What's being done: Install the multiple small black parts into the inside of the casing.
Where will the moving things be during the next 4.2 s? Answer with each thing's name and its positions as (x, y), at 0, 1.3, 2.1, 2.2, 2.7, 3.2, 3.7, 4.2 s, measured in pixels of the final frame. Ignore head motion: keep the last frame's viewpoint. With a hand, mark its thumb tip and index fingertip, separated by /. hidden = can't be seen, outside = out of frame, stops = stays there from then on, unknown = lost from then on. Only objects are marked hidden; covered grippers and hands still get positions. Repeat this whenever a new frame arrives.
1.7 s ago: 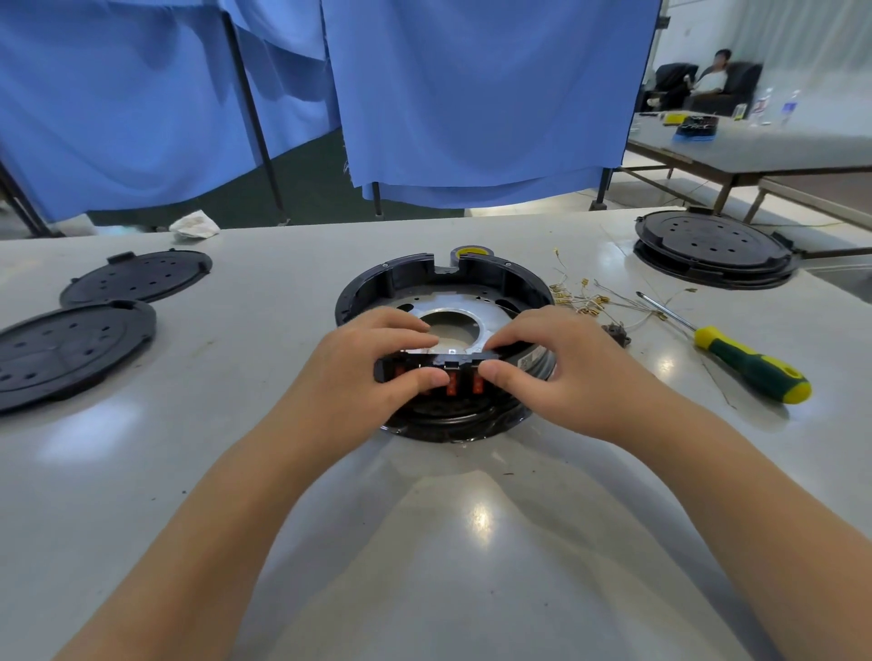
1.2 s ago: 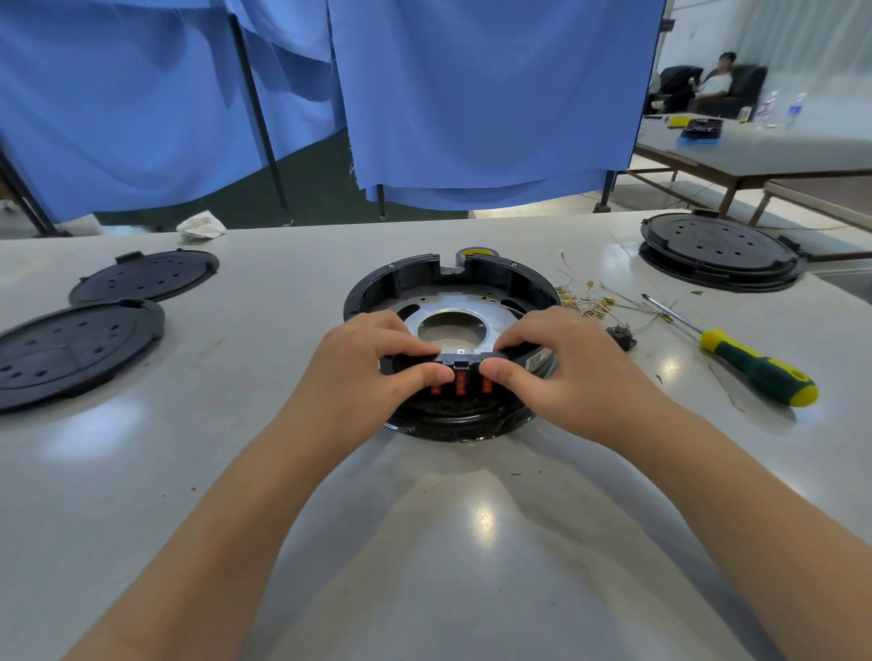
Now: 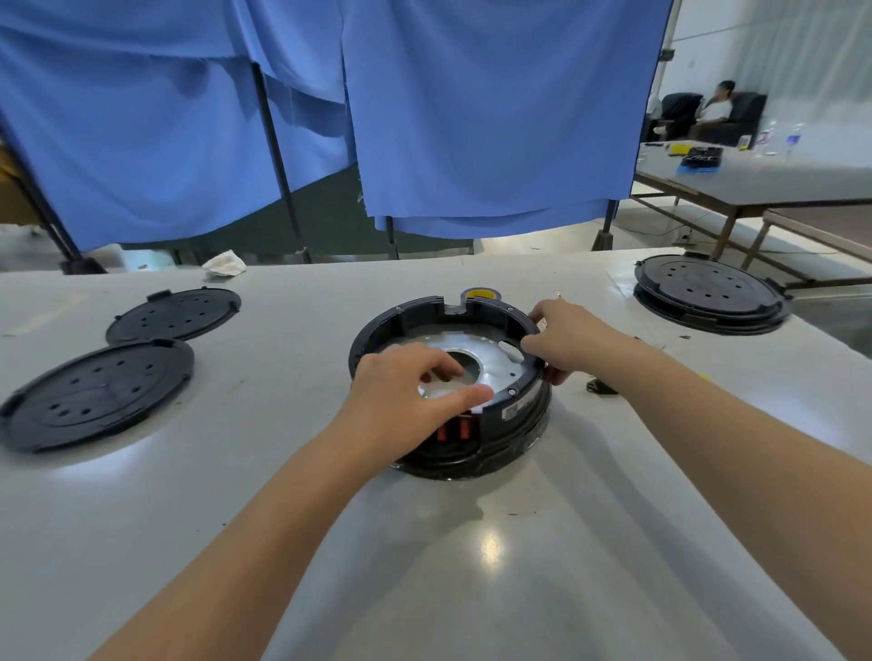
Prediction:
round black casing with metal plate: (451, 382) (458, 395) (466, 404) (466, 404) (467, 402) (460, 414) (455, 422) (455, 422)
small black power socket: (601, 387) (601, 387) (601, 387) (602, 387) (608, 384) (588, 349) (556, 381) (543, 390)
left hand: (494, 387)/(468, 377) (450, 456)/(394, 421) (483, 451)/(442, 408) (513, 433)/(470, 422) (553, 410)/(530, 412) (550, 424)/(508, 431) (550, 411)/(537, 389) (533, 402)/(520, 410)
right hand: (528, 342)/(526, 337) (510, 456)/(522, 407) (502, 418)/(487, 407) (554, 368)/(526, 369) (617, 389)/(601, 361) (581, 357)/(592, 324) (562, 403)/(540, 362) (539, 409)/(526, 371)

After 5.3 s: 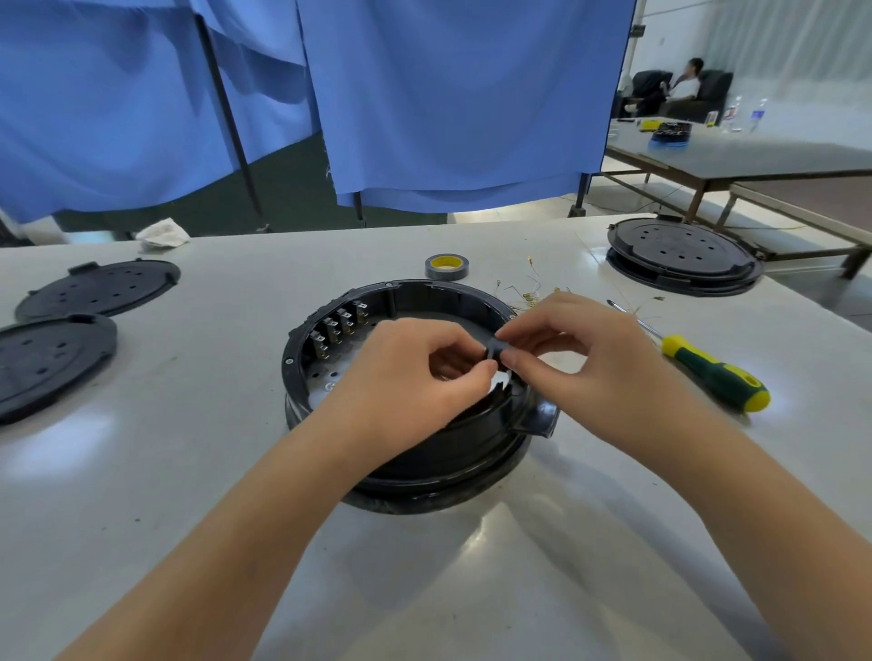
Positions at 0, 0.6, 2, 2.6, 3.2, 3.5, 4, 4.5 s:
small black power socket: (497, 350) (530, 350) (517, 367) stops
left hand: (492, 366)/(495, 364) (474, 370)/(506, 359) (487, 376)/(508, 368) (523, 420)/(537, 328) (518, 416)/(533, 331) (514, 413)/(530, 335) (516, 412)/(524, 343) (514, 410)/(529, 351)
right hand: (505, 357)/(493, 342) (527, 364)/(531, 341) (515, 386)/(508, 356) (516, 394)/(523, 355) (515, 383)/(527, 369) (518, 382)/(529, 378) (529, 325)/(527, 323) (515, 367)/(505, 328)

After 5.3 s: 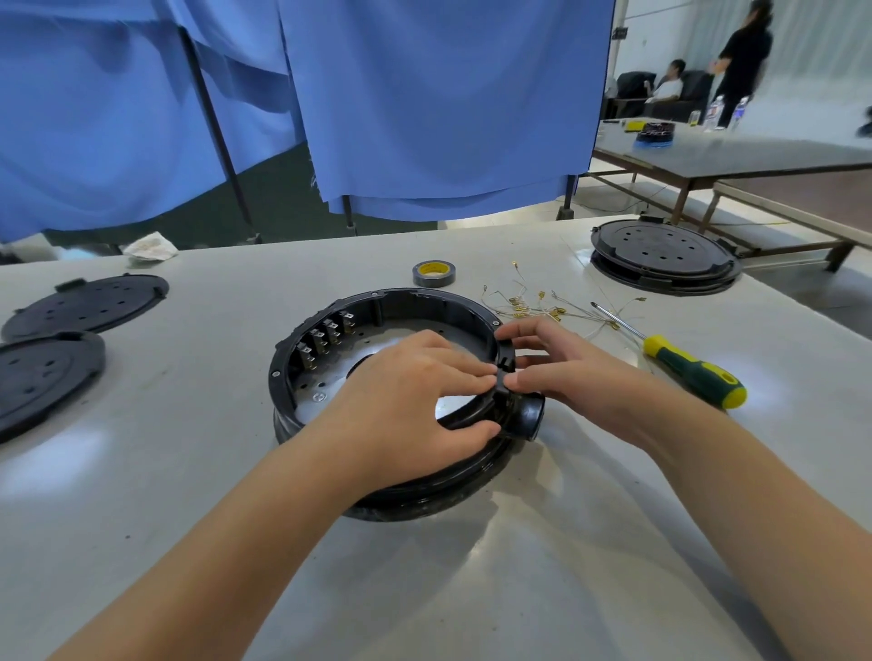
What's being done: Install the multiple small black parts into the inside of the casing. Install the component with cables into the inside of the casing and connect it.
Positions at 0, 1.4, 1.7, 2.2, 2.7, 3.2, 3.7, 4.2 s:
round black casing with metal plate: (394, 398) (415, 389) (422, 393) (433, 406) stops
small black power socket: (501, 383) (540, 357) stops
white wire harness with brass terminals: (534, 307) (542, 313) (545, 307) (542, 323) (515, 307) (524, 289) (538, 244) (527, 274)
left hand: (498, 420)/(502, 375) (446, 357)/(448, 348) (348, 346)/(347, 311) (337, 346)/(338, 321) (337, 349)/(334, 321) (335, 351)/(334, 324) (337, 351)/(333, 325) (369, 324)/(367, 314)
right hand: (496, 383)/(486, 336) (563, 336)/(567, 343) (571, 314)/(569, 326) (549, 319)/(556, 323) (530, 325)/(530, 328) (512, 282)/(523, 290) (526, 241)/(530, 254) (524, 273)/(519, 280)

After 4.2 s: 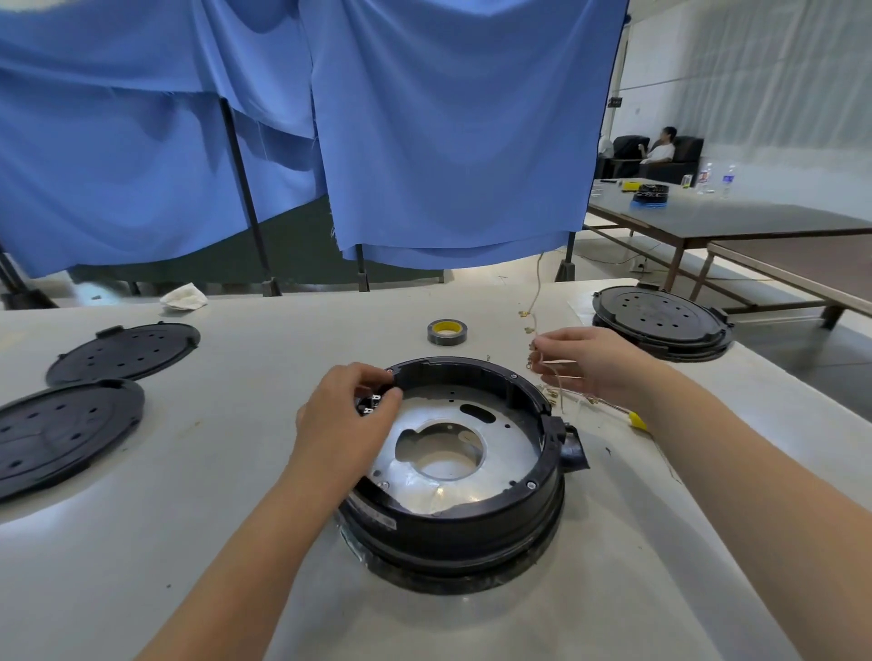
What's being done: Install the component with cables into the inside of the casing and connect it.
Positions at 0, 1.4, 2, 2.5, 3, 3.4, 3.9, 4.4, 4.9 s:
round black casing with metal plate: (450, 465) (447, 467) (447, 467) (447, 467) (447, 467) (447, 467) (454, 474) (480, 491) (481, 490)
white wire harness with brass terminals: (538, 352) (488, 366) (422, 372) (416, 381) (426, 382) (441, 376) (419, 425) (423, 461) (410, 467)
green and yellow screwdriver: (639, 423) (654, 385) (689, 436) (666, 435) (639, 434) stops
left hand: (396, 390)/(396, 382) (482, 332)/(489, 340) (418, 338)/(426, 344) (411, 354)/(418, 360) (424, 359)/(434, 349) (430, 360)/(449, 350) (349, 402)/(369, 422) (373, 402)/(376, 423) (371, 403)/(382, 416)
right hand: (533, 344)/(528, 350) (605, 374)/(608, 385) (588, 399)/(590, 400) (467, 354)/(466, 362) (426, 369)/(417, 369) (428, 337)/(422, 355) (404, 405)/(406, 409) (406, 437)/(405, 443) (402, 445)/(400, 448)

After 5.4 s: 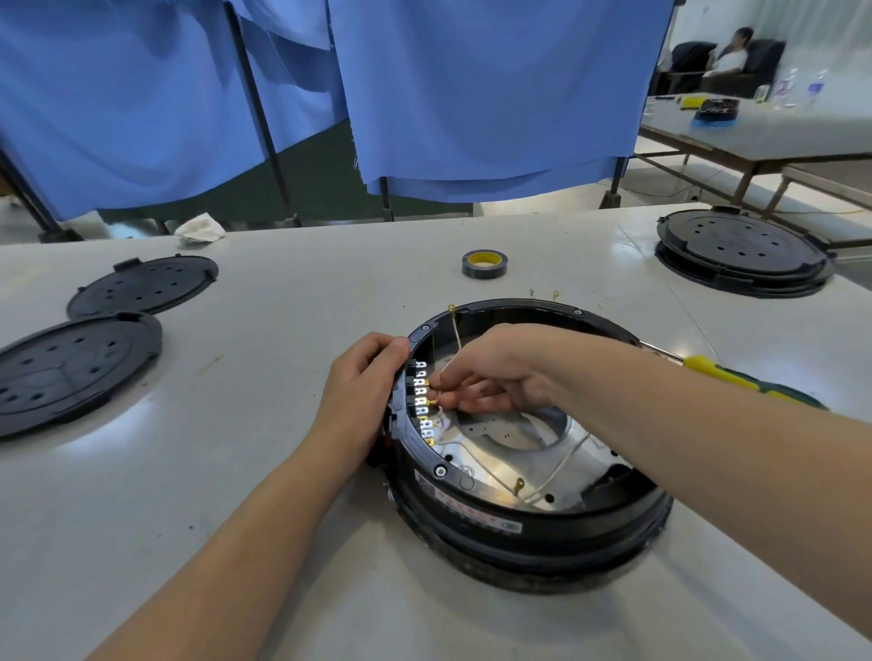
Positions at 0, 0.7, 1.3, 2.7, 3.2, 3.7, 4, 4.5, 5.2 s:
left hand: (403, 338)/(414, 360) (410, 338)/(371, 382) (413, 359)/(372, 383) (410, 353)/(364, 390) (411, 353)/(361, 390) (414, 353)/(357, 391) (413, 352)/(360, 394) (419, 357)/(345, 404) (420, 360)/(358, 408)
right hand: (434, 387)/(431, 387) (427, 382)/(431, 386) (432, 398)/(444, 407) (443, 401)/(443, 411) (441, 405)/(445, 410) (431, 402)/(447, 415) (436, 407)/(462, 423) (437, 421)/(454, 424) (436, 421)/(443, 431)

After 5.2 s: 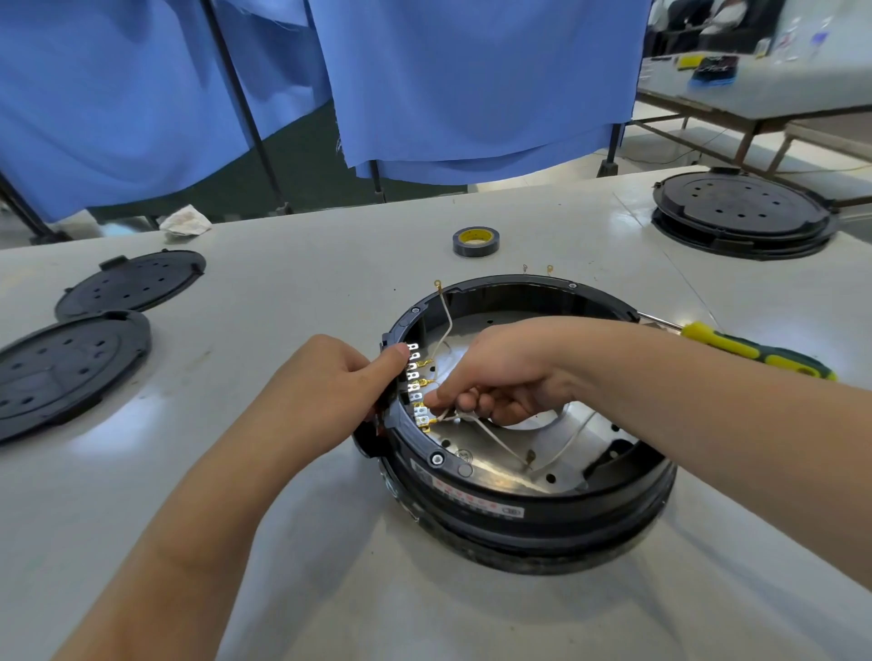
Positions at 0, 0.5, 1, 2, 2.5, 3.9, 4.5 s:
left hand: (407, 343)/(345, 395) (407, 340)/(339, 392) (405, 342)/(340, 404) (402, 341)/(341, 405) (403, 341)/(336, 396) (431, 371)/(373, 450) (433, 372)/(374, 451)
right hand: (427, 404)/(433, 414) (426, 401)/(429, 410) (420, 401)/(431, 412) (435, 421)/(446, 434) (440, 421)/(462, 427) (439, 423)/(449, 425) (433, 429)/(453, 422)

